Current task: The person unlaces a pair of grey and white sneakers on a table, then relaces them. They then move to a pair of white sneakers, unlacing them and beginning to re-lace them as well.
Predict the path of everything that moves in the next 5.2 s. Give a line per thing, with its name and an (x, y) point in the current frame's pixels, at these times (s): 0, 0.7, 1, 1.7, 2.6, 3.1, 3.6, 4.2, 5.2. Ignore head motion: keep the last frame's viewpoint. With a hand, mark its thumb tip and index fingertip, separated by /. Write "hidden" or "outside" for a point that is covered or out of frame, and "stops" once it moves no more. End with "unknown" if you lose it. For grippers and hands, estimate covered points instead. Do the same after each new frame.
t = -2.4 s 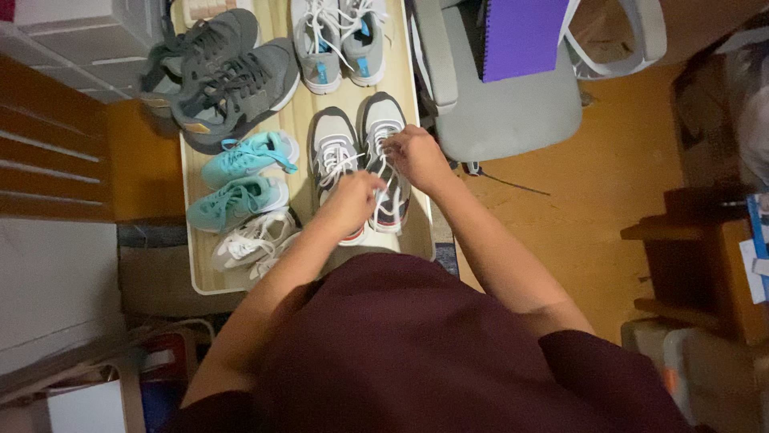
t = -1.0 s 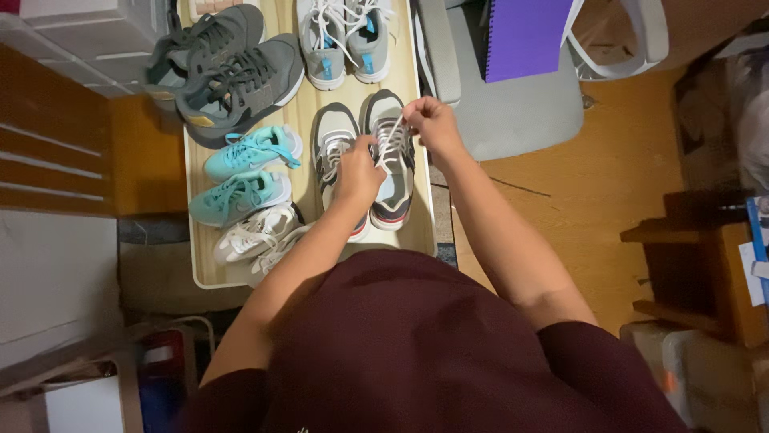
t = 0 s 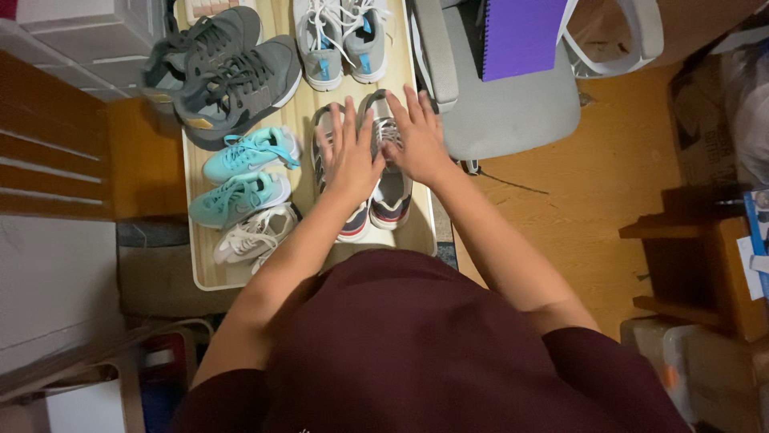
white shoelace: (387, 132) (389, 141) (390, 143) (389, 136) (390, 134) (397, 144) (403, 128) (398, 133) (390, 135)
left hand: (382, 156)/(368, 111) (385, 154)/(377, 147) (375, 140)/(371, 139) (388, 165)/(391, 147) (389, 162)/(380, 141) (369, 205)/(387, 195) (398, 129)/(396, 126) (387, 131)/(391, 132) (371, 146)/(353, 142)
right hand: (385, 148)/(390, 93) (405, 151)/(406, 147) (402, 154)/(406, 151) (403, 132)/(409, 129) (409, 125)/(414, 131) (414, 131)/(410, 129) (412, 123)/(415, 119) (408, 128)/(409, 120) (414, 129)/(412, 130)

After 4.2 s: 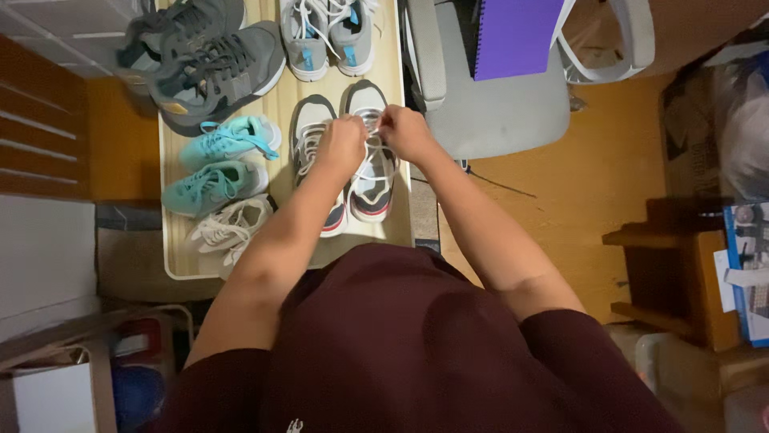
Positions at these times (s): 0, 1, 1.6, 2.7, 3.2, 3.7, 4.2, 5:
white shoelace: (373, 137) (365, 138) (365, 133) (368, 126) (372, 123) (359, 131) (361, 149) (357, 153)
left hand: (360, 135)/(364, 135) (344, 149)/(327, 144) (338, 123)/(337, 119) (380, 176)/(381, 149) (379, 176)/(379, 150) (357, 151)/(361, 144) (350, 161)/(352, 158) (355, 173)/(347, 150)
right hand: (384, 132)/(385, 124) (390, 133)/(389, 134) (395, 130)/(393, 133) (383, 103)/(385, 101) (386, 87)/(383, 86) (359, 91)/(346, 97) (366, 143)/(363, 138) (361, 149)/(357, 143)

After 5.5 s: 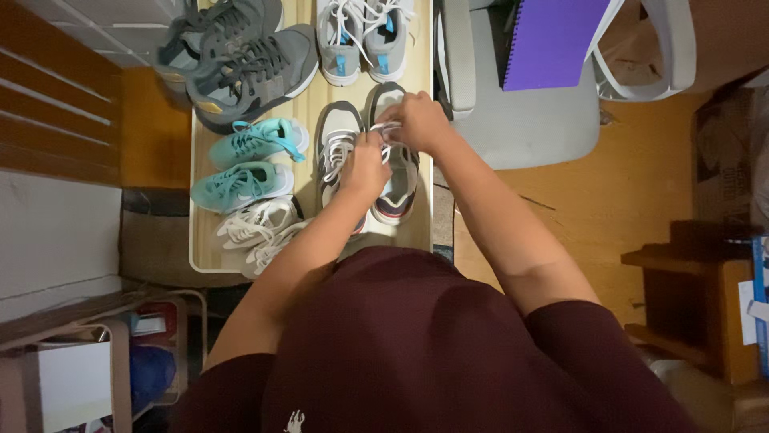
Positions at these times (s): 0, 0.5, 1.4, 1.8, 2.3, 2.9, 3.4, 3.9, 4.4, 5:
white shoelace: (384, 130) (383, 141) (392, 127) (393, 125) (386, 126) (387, 129) (395, 124) (397, 120) (394, 122) (381, 117)
left hand: (383, 167)/(378, 142) (385, 165)/(379, 153) (392, 139)/(386, 131) (387, 126)/(388, 117) (402, 174)/(400, 148) (396, 171)/(397, 150) (396, 167)/(399, 149) (396, 165)/(400, 148) (386, 153)/(395, 144) (384, 124)/(386, 119)
right hand: (389, 139)/(386, 120) (384, 139)/(381, 126) (404, 135)/(410, 131) (405, 134)/(413, 130) (400, 123)/(408, 118) (401, 136)/(412, 132) (404, 138)/(411, 129) (410, 114)/(414, 103) (405, 130)/(409, 122) (378, 80)/(379, 87)

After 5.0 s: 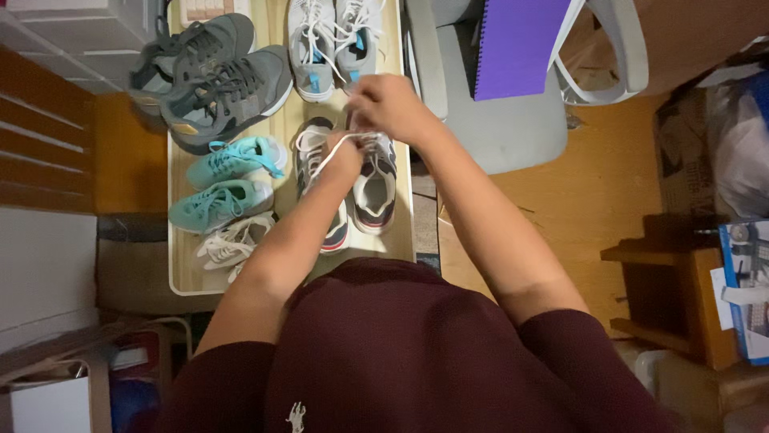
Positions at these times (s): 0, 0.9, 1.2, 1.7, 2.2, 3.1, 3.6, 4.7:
white shoelace: (358, 137) (370, 135) (354, 137) (345, 118) (371, 134) (374, 147) (371, 158) (330, 155)
grey and white sneaker with red heel stripe: (374, 168) (378, 176) (376, 175) (373, 169) (376, 165) (382, 167) (376, 181) (377, 187)
left hand: (364, 141)/(366, 137) (373, 120)/(362, 110) (356, 128)/(355, 114) (306, 91)/(312, 82) (378, 188)/(378, 160) (375, 180)/(382, 173) (379, 189)/(380, 183) (376, 186)/(379, 168)
right hand: (353, 102)/(354, 108) (374, 152)/(377, 147) (371, 150)/(373, 141) (359, 133)/(363, 125) (379, 119)/(386, 119) (376, 119)/(381, 116) (382, 139)/(382, 149) (318, 128)/(282, 104)

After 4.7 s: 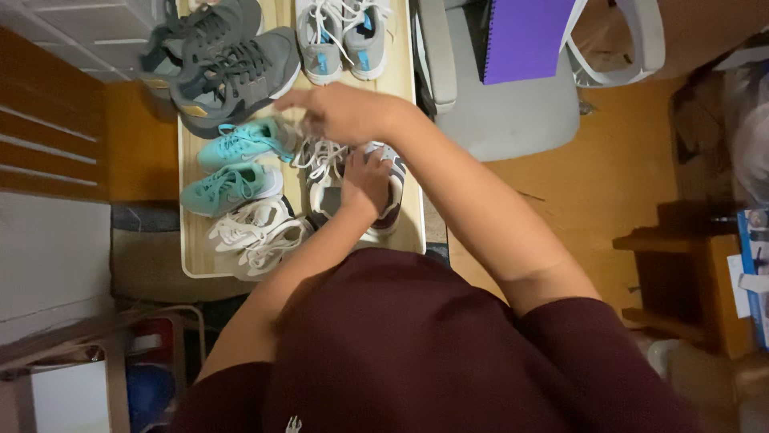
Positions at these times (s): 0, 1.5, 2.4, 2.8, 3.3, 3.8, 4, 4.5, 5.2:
white shoelace: (336, 144) (381, 144) (377, 161) (384, 98) (354, 139) (381, 156) (373, 139) (382, 143) (348, 114)
left hand: (382, 177)/(386, 158) (382, 189)/(375, 171) (384, 186)/(374, 171) (388, 185)/(377, 167) (390, 156)/(396, 149) (382, 134)/(380, 132) (356, 121)/(355, 120) (375, 135)/(381, 135) (385, 144)/(387, 141)
right hand: (324, 117)/(286, 93) (391, 119)/(392, 121) (376, 145)/(376, 143) (399, 50)/(401, 45) (375, 89)/(375, 77) (387, 180)/(394, 160) (390, 179)/(395, 159) (381, 195)/(392, 157) (385, 193)/(393, 158)

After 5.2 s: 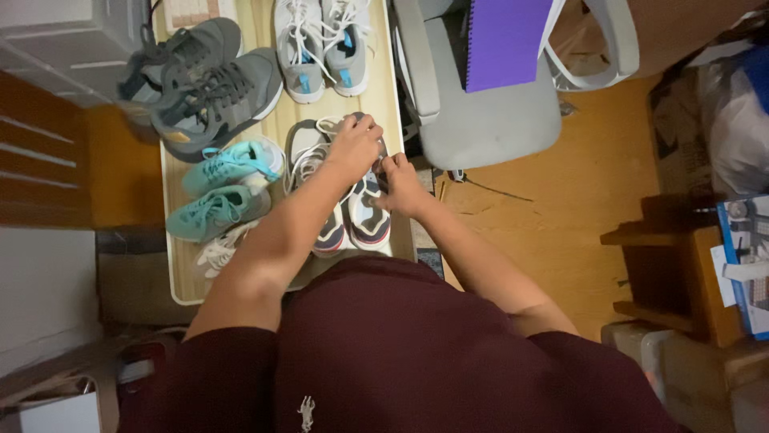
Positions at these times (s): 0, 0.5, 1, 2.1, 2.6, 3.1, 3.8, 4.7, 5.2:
white shoelace: (330, 127) (318, 126) (348, 151) (357, 103) (390, 132) (412, 153) (375, 175) (331, 182) (325, 174)
left hand: (370, 155)/(372, 152) (257, 96)/(265, 98) (329, 158)/(339, 132) (378, 154)/(372, 145) (375, 139)/(377, 144) (344, 138)/(346, 139) (293, 206)/(294, 197) (315, 205)/(311, 197) (314, 172)/(324, 176)
right hand: (372, 204)/(378, 168) (375, 199)/(382, 170) (360, 148)/(359, 145) (333, 31)/(329, 35) unknown

